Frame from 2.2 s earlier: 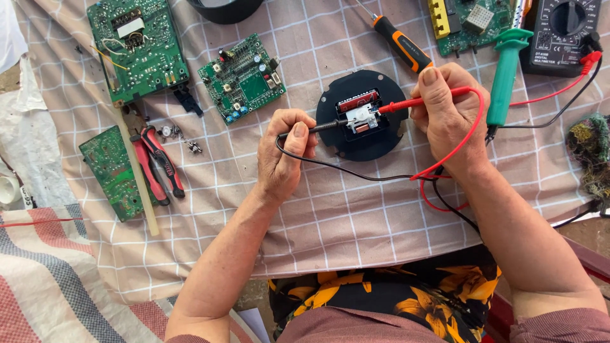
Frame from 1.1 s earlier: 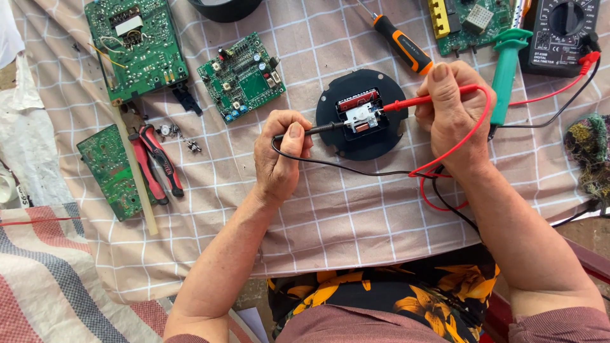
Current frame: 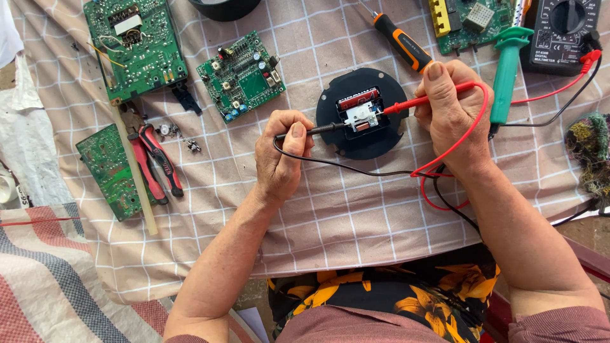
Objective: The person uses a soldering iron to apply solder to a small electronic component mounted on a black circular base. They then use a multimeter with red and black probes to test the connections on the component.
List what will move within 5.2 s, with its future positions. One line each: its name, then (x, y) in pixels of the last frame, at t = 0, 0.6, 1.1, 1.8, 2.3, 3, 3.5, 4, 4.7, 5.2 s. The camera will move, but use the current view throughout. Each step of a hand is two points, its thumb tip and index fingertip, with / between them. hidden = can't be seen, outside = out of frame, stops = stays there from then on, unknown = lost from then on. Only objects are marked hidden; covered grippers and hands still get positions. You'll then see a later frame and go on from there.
right hand: (435, 64)/(424, 93) (432, 65)/(422, 92) (431, 65)/(420, 92) (431, 66)/(421, 91) (433, 65)/(423, 91) (433, 64)/(421, 90) (430, 65)/(420, 88) (426, 67)/(418, 88) (424, 70)/(416, 88) (414, 75)/(407, 94)

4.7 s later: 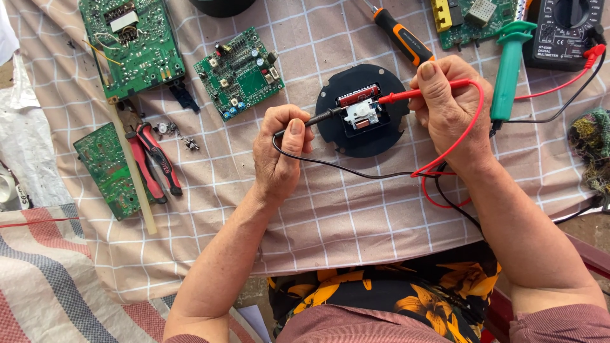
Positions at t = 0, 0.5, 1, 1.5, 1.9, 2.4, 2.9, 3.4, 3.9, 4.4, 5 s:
left hand: (296, 123)/(304, 120) (297, 124)/(305, 119) (299, 124)/(306, 119) (307, 126)/(311, 121) (306, 127)/(311, 121) (302, 128)/(308, 123) (300, 128)/(308, 127) stops
right hand: (425, 66)/(416, 84) (414, 71)/(407, 90) (415, 71)/(406, 91) (414, 71)/(407, 91) (413, 71)/(406, 90) (414, 70)/(407, 90) (415, 71)/(407, 91) (426, 66)/(416, 90) stops

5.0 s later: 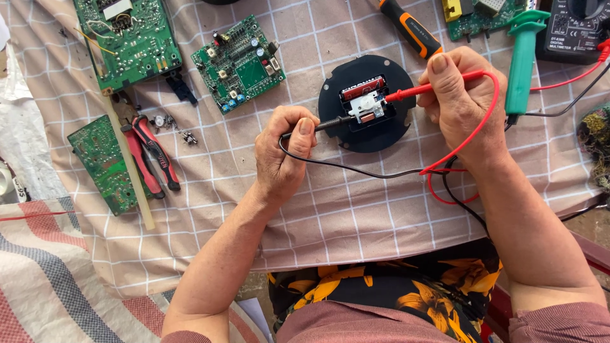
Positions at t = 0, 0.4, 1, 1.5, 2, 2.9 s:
black multimeter probe: (320, 127) (326, 132) (322, 137) (322, 136) (322, 137) (333, 144)
left hand: (307, 123)/(314, 125) (325, 132)/(324, 133) (323, 138)/(319, 139) (324, 136)/(320, 138) (325, 137)/(321, 137) (336, 149)/(333, 146)
right hand: (437, 56)/(425, 82) (430, 59)/(420, 84) (452, 49)/(433, 81) (456, 48)/(435, 82) (455, 48)/(435, 82) (444, 52)/(428, 79)

